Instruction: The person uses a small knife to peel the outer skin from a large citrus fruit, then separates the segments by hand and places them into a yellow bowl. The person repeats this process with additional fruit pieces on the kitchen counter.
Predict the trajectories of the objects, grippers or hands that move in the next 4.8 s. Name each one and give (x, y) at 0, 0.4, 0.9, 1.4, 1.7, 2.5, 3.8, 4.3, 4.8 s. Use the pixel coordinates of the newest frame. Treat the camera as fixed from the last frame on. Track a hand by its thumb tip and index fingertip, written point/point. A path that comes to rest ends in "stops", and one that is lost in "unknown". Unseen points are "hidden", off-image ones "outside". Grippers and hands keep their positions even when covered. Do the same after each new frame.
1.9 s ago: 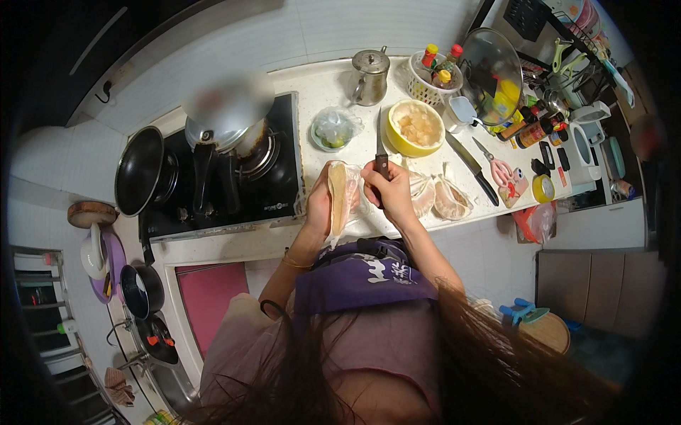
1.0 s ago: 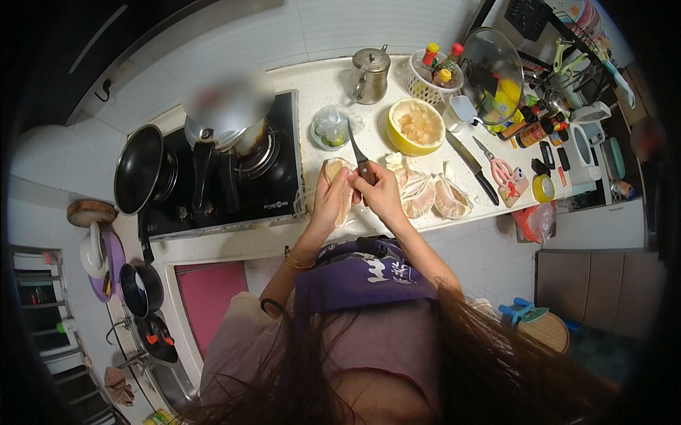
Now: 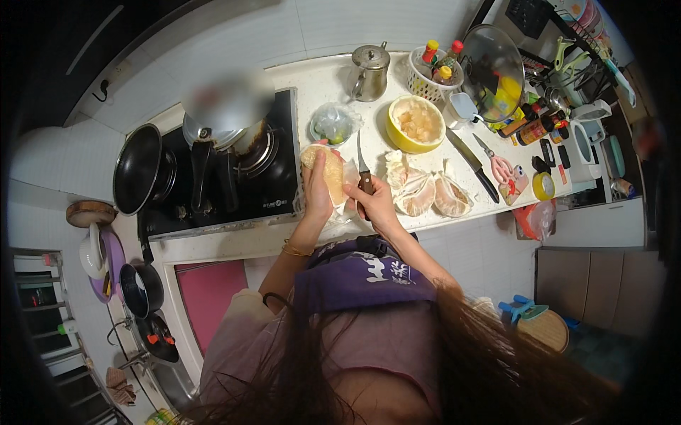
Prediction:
small knife with wooden handle: (363, 170) (363, 169) (376, 163) (353, 179) (356, 174) (334, 154) (349, 161) stops
pomelo segment: (329, 174) (324, 175) (330, 181) (307, 179) (309, 183) (331, 186) (351, 191) (349, 187) (344, 190)
left hand: (320, 151)/(324, 141) (337, 169)/(335, 164) (339, 180)/(342, 165) (315, 176)/(316, 158) (301, 172)/(319, 161) (320, 173)/(344, 178) (336, 181)/(337, 183) (331, 180)/(330, 181) (332, 176)/(328, 175)
right hand: (347, 186)/(349, 190) (349, 184)/(353, 185) (361, 178)/(368, 181) (349, 199)/(363, 193) (358, 189)/(366, 187) (341, 164)/(339, 164) (352, 170)/(346, 170) (337, 186)/(334, 175) (344, 183)/(337, 168)

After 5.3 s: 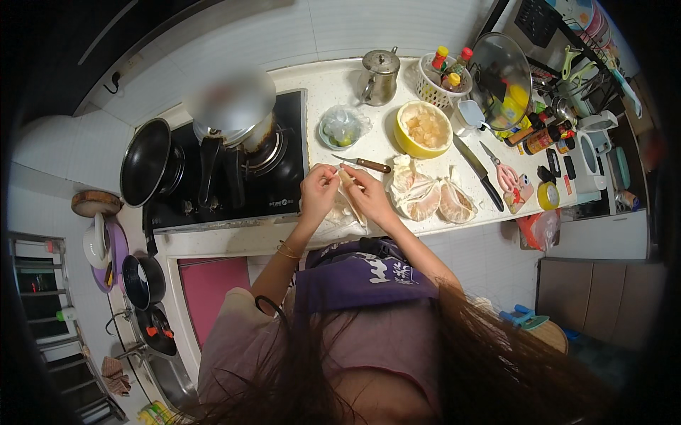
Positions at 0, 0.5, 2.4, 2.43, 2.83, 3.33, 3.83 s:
pomelo segment: (349, 191) (347, 186) (363, 191) (363, 191) (361, 189) (361, 187) (351, 188)
left hand: (337, 177)/(335, 180) (339, 171)/(338, 172) (333, 164)/(330, 164) (338, 166)/(334, 167) (348, 172)/(344, 174) (350, 177)/(345, 183) (341, 172)/(341, 171)
right hand: (349, 184)/(344, 167) (347, 187)/(344, 167) (369, 172)/(358, 158) (367, 172)/(358, 157) (363, 175)/(357, 160) (364, 170)/(355, 159) (354, 170)/(351, 159)

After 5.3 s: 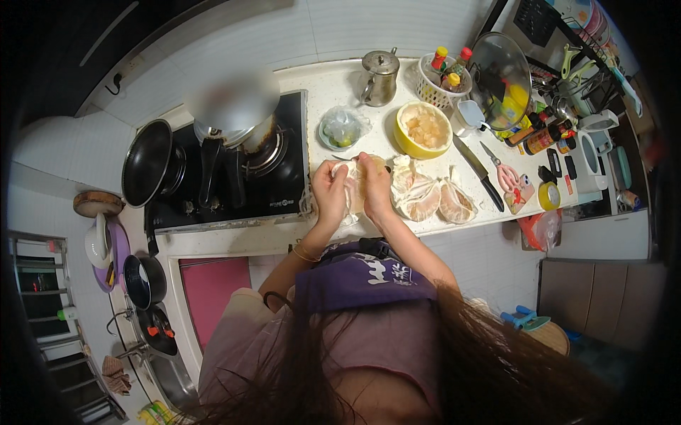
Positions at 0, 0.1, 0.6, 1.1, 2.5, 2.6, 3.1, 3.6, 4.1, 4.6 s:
pomelo segment: (358, 185) (357, 185) (372, 178) (376, 175) (331, 185) (332, 185) (333, 184) (343, 165) (341, 162) (350, 180)
left hand: (346, 166)/(348, 167) (346, 166)/(347, 167) (332, 166)/(331, 163) (307, 183)/(307, 189) (325, 172)/(340, 167) (326, 172)/(342, 167) (327, 168)/(342, 164) (334, 148)/(351, 140) (311, 145)/(339, 145) (352, 173)/(358, 164)
right hand: (364, 154)/(357, 162) (364, 154)/(357, 163) (393, 144)/(374, 154) (396, 144)/(378, 154) (370, 157)/(345, 165) (364, 162)/(347, 165) (425, 117)/(423, 109) (405, 132)/(397, 137) (365, 173)/(363, 163) (362, 166)/(361, 145)

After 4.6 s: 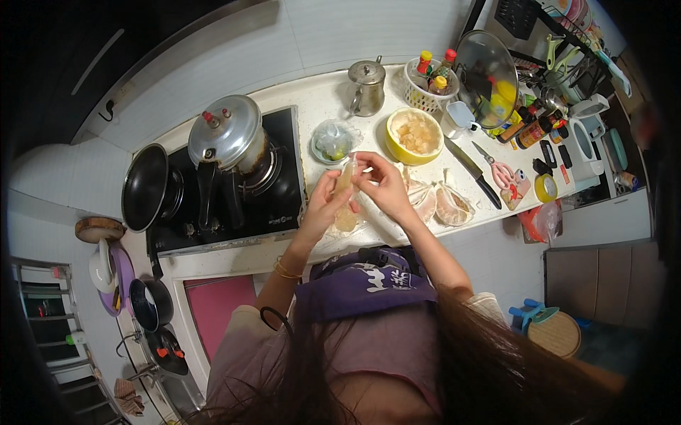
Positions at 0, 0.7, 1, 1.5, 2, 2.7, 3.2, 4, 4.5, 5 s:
pomelo segment: (345, 193) (334, 188) (334, 191) (324, 182) (327, 190) (333, 200) (334, 198) (345, 188) (348, 194) (350, 199)
chunk of pomelo flesh: hidden hidden (350, 203) (381, 211) (384, 179) (419, 133) stops
left hand: (346, 187)/(351, 177) (310, 162)/(322, 160) (315, 162)/(333, 163) (315, 161)/(335, 159) (319, 174)/(337, 169) (328, 183)/(343, 180) (328, 182)/(344, 177) (350, 186)/(350, 170) (343, 185)/(351, 175) (339, 181)/(350, 182)
right hand: (355, 178)/(352, 159) (345, 202)/(346, 187) (357, 197)/(348, 193) (384, 203)/(366, 199) (387, 185)/(384, 167) (428, 135)/(433, 132) (441, 148)/(442, 150) (350, 193)/(352, 193) (368, 183)/(366, 188) (354, 181)/(358, 193)

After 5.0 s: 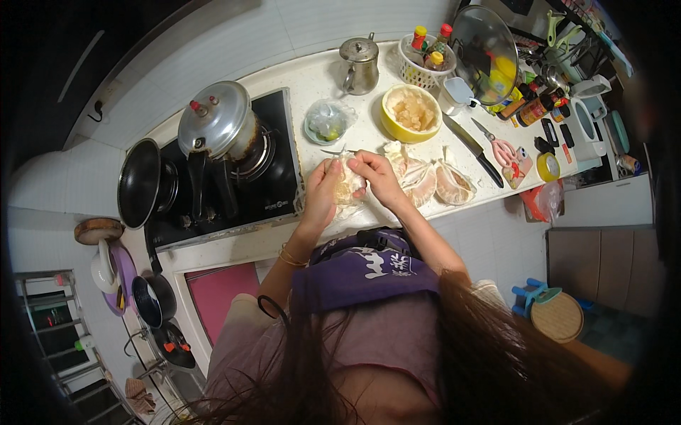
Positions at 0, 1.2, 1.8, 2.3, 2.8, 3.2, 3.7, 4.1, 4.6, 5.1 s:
pomelo segment: (346, 181) (341, 176) (332, 172) (317, 166) (312, 164) (325, 169) (327, 178) (313, 172) (335, 191) (344, 199)
torn white pomelo membrane: hidden (352, 180) (354, 176) (374, 195) (346, 201) hidden hidden hidden hidden hidden
left hand: (333, 162)/(346, 163) (320, 155)/(333, 166) (314, 145)/(331, 158) (301, 138)/(317, 148) (302, 138)/(313, 144) (311, 142)/(325, 150) (322, 152)/(333, 160) (308, 145)/(316, 152) (347, 164)/(359, 164) (352, 169)/(362, 170)
right hand: (350, 161)/(354, 174) (356, 154)/(348, 169) (368, 155)/(355, 165) (389, 178)/(369, 175) (345, 196)/(351, 193) (339, 190)/(338, 178) (359, 159)/(360, 156) (346, 187)/(347, 186) (349, 194)/(342, 185) (353, 194)/(351, 184)

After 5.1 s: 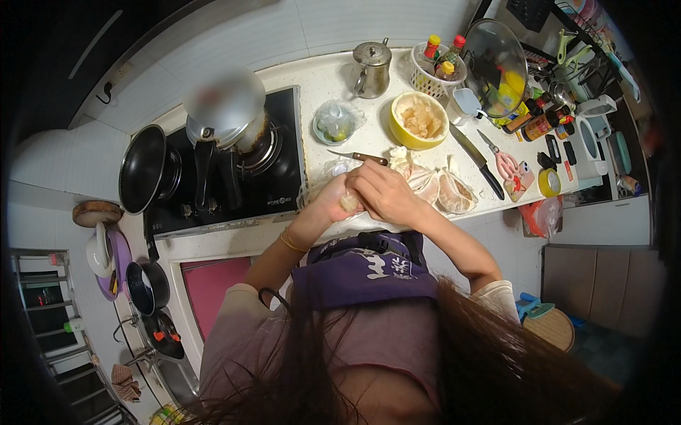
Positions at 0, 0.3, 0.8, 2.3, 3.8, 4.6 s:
pomelo segment: (349, 199) (351, 188) (339, 189) (347, 146) (420, 115) (420, 115)
left hand: (358, 170)/(368, 172) (359, 161)/(369, 168) (343, 152)/(357, 163) (336, 115)/(356, 123) (415, 82)/(424, 88) (395, 158)/(383, 148)
right hand: (359, 194)/(357, 184) (364, 163)/(367, 160) (356, 176)/(353, 169) (369, 166)/(369, 163) (412, 197)/(410, 198) (429, 193)/(432, 189)

